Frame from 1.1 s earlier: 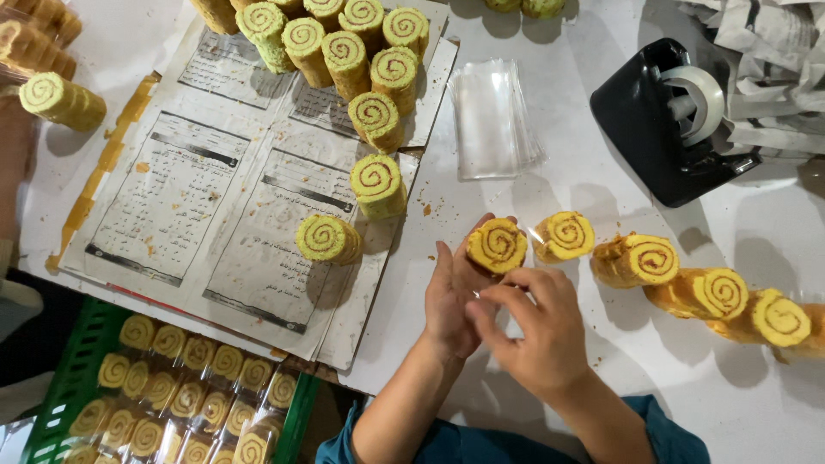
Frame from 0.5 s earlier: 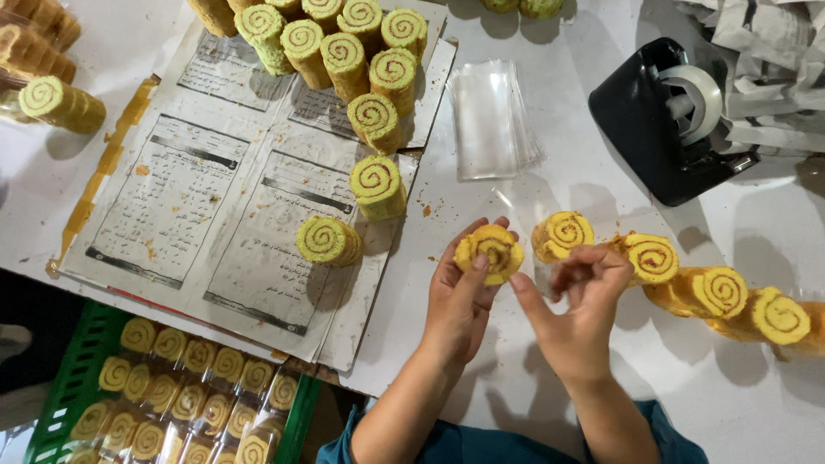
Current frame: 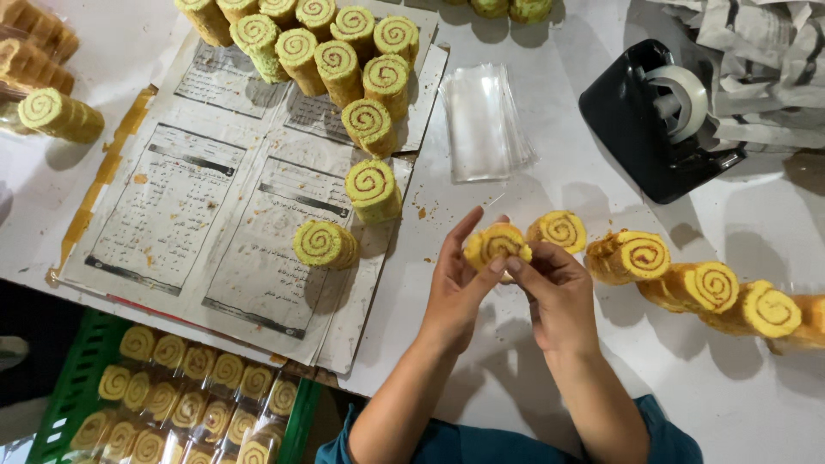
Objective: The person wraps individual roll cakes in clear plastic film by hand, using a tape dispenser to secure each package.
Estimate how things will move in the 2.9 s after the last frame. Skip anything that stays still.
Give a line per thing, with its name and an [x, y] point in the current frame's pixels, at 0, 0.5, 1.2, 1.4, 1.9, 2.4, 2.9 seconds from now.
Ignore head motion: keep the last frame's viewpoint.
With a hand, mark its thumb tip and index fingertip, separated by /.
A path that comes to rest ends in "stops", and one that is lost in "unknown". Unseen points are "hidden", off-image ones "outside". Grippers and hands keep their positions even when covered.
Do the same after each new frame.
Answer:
yellow roll cake in clear plastic wrap: [498, 249] [494, 263] [503, 268] [512, 268] [517, 267] [534, 305] [536, 259]
left hand: [504, 263]/[482, 216] [509, 267]/[495, 254] [516, 274]/[502, 260] [525, 273]/[510, 256] [539, 289]/[520, 260] [531, 324]/[528, 248] [534, 268]/[526, 254]
right hand: [506, 262]/[518, 249] [569, 243]/[571, 237] [555, 259]/[560, 281] [541, 273]/[550, 301] [514, 323]/[532, 295] [547, 303]/[537, 253] [539, 280]/[559, 243]

